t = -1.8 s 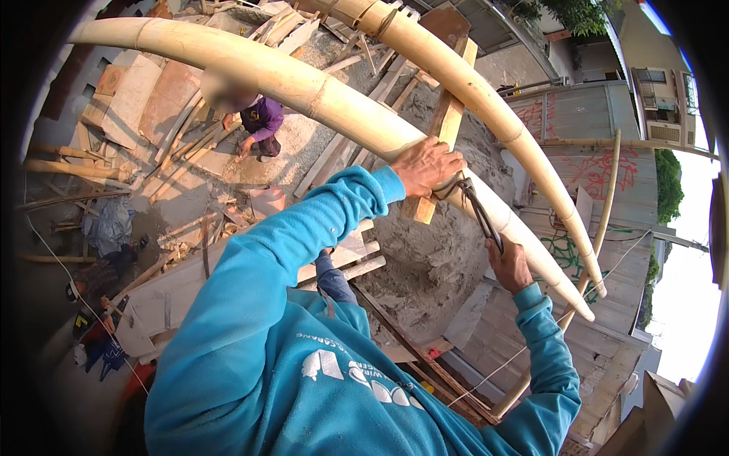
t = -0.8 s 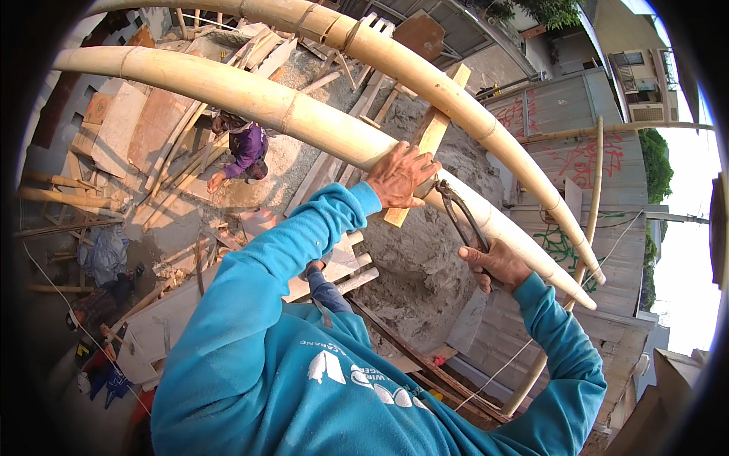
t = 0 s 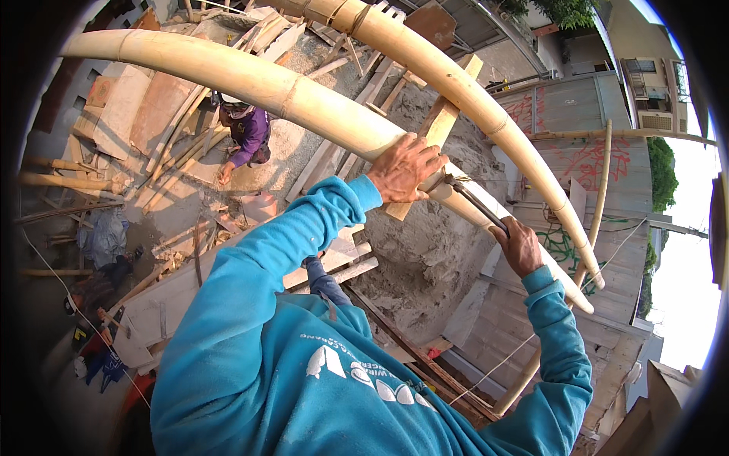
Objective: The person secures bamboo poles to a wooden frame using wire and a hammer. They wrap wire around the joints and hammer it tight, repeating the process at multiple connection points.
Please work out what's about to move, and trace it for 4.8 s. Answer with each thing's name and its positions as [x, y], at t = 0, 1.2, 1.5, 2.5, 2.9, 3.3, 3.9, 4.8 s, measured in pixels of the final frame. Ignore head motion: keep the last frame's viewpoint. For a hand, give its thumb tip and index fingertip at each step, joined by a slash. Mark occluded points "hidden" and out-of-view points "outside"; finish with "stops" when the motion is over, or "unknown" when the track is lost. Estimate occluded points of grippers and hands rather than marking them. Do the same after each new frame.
metal pincers: [477, 203] [478, 200] [475, 198] [465, 211] [447, 214] [477, 209] [492, 171] [484, 215]
short wooden beam: [439, 125] [439, 125] [439, 125] [433, 119] [428, 122] [425, 113] [434, 110] [441, 110]
left hand: [423, 196]/[446, 159] [426, 196]/[443, 153] [426, 198]/[444, 156] [414, 201]/[404, 177] [407, 205]/[400, 181] [414, 200]/[399, 175] [423, 201]/[405, 173] [424, 202]/[405, 166]
right hand: [492, 229]/[502, 227] [499, 229]/[505, 204] [500, 217]/[509, 235] [480, 241]/[484, 244] [453, 237]/[458, 242] [491, 237]/[502, 202] [525, 180]/[524, 165] [501, 257]/[492, 226]

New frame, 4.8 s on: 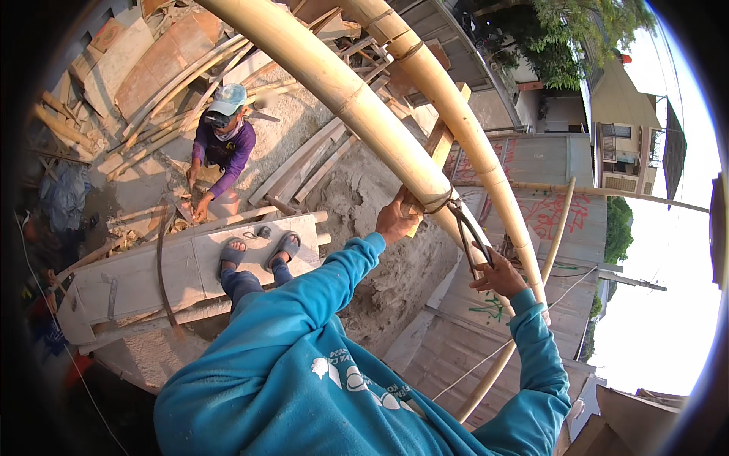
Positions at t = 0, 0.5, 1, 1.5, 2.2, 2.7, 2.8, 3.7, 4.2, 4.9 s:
metal pincers: [470, 236] [483, 204] [480, 195] [482, 207] [465, 201] [450, 198] [452, 196] [476, 201] [474, 228] [479, 205]
left hand: [416, 219]/[403, 184] [420, 215]/[402, 180] [424, 216]/[404, 184] [419, 219]/[402, 185] [406, 220]/[398, 206] [404, 220]/[397, 202] [403, 220]/[397, 202] [400, 209]/[396, 189] [411, 218]/[390, 181] [409, 218]/[400, 190]
right hand: [482, 272]/[475, 246] [515, 229]/[500, 192] [499, 204]/[503, 180] [509, 209]/[514, 203] [486, 194]/[490, 188] [462, 187]/[463, 184] [459, 184]/[461, 180] [499, 221]/[511, 224] [477, 264]/[482, 253] [513, 216]/[510, 205]

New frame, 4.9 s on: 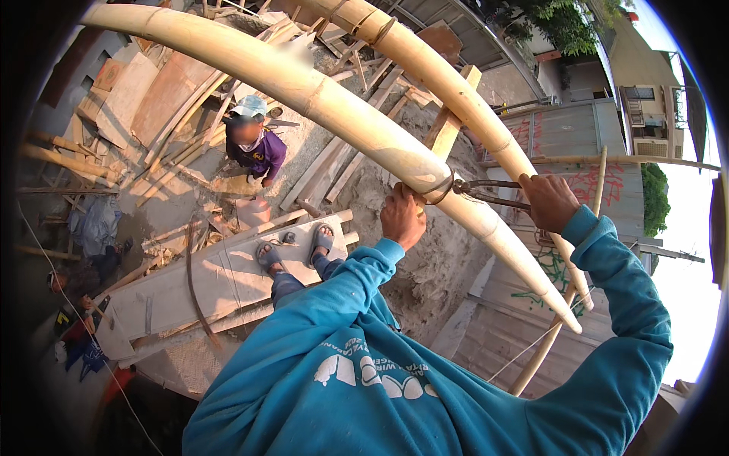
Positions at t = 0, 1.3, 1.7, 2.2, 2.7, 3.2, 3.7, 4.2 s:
metal pincers: [492, 192] [490, 189] [476, 225] [496, 211] [470, 231] [424, 279] [392, 272] [335, 253]
short wooden beam: [444, 133] [442, 138] [444, 138] [445, 134] [448, 135] [431, 139] [428, 133] [425, 191]
left hand: [420, 213]/[406, 184] [411, 214]/[399, 190] [420, 217]/[408, 191] [422, 214]/[409, 183] [426, 217]/[407, 185] [426, 221]/[402, 185] [422, 220]/[398, 202] [289, 272]/[284, 279]
right hand: [532, 200]/[528, 188] [521, 194]/[516, 181] [483, 256]/[478, 271] [514, 215]/[508, 214] [500, 260]/[493, 242] [448, 307]/[440, 294] [412, 284]/[403, 270] [351, 267]/[346, 259]

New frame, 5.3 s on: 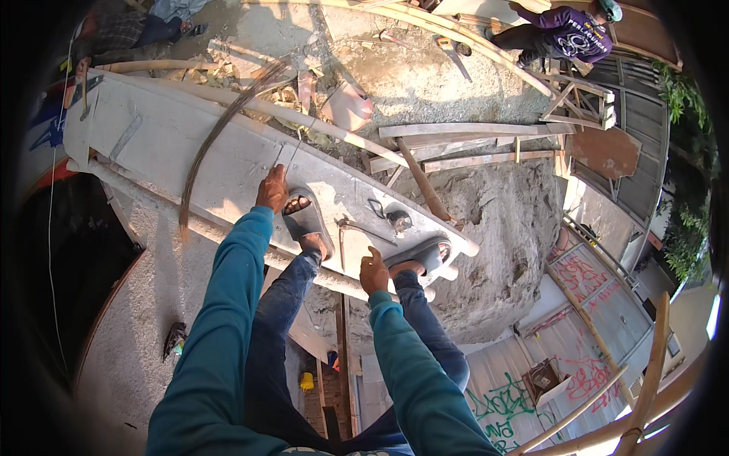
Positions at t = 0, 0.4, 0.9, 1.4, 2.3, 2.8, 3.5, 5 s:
length of tie wire: [285, 160] [304, 328] hidden outside [594, 381] [566, 424] [614, 383] [619, 335]
short wooden beam: [614, 439] [614, 439] [614, 439] [631, 351] [646, 345] [647, 366] [651, 373] [663, 344]
left hand: [284, 180]/[282, 173] [308, 345]/[306, 342] unknown
right hand: [366, 258]/[370, 246] [340, 355]/[338, 295] unknown

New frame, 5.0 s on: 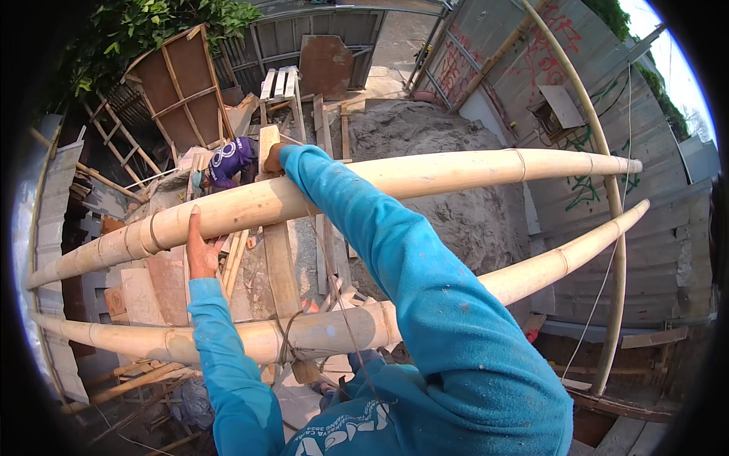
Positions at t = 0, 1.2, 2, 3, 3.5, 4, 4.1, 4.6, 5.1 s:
length of tie wire: [325, 251] [392, 235] [500, 198] [456, 173] [452, 172] [457, 176] [456, 178] [433, 174] [459, 184]
short wooden beam: [278, 251] [296, 242] stops
left hand: [203, 201]/[216, 205] [301, 177]/[291, 173] [315, 181]/[301, 183] [315, 177]/[283, 173] [305, 186]/[285, 179] [274, 182]/[267, 170] [269, 174]/[263, 164] [254, 167]/[254, 164] [262, 175]/[260, 177]
right hand: [277, 159]/[293, 163] [309, 155]/[316, 162] [316, 183]/[315, 186] [327, 194]/[326, 189] [324, 196]/[322, 194] [325, 190]/[322, 186] stops

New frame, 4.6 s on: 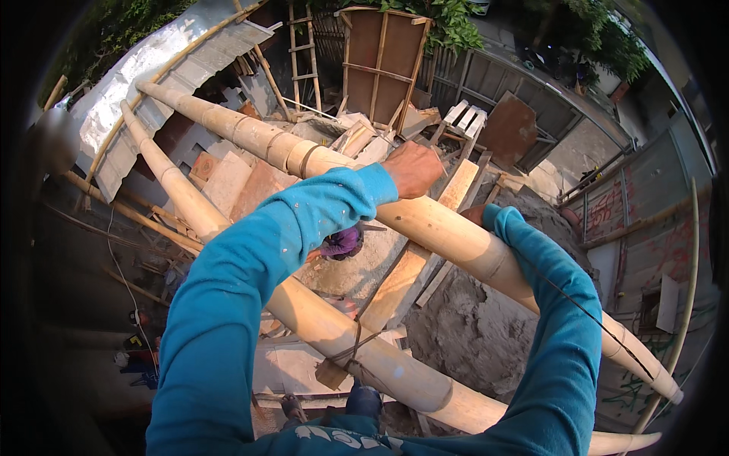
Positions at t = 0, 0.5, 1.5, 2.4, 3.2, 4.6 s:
length of tie wire: [552, 285] [567, 307] [555, 297] [448, 197] [429, 211] [410, 211]
left hand: [417, 178]/[418, 175] [422, 191]/[418, 191] [426, 247]/[425, 208] [427, 237]/[430, 206] [427, 218]/[415, 211] [402, 217]/[411, 209]
right hand: [451, 236]/[450, 231] [454, 238]/[454, 234] [463, 229]/[462, 228] [453, 194]/[455, 206] [426, 221]/[426, 207] [373, 247]/[366, 238]

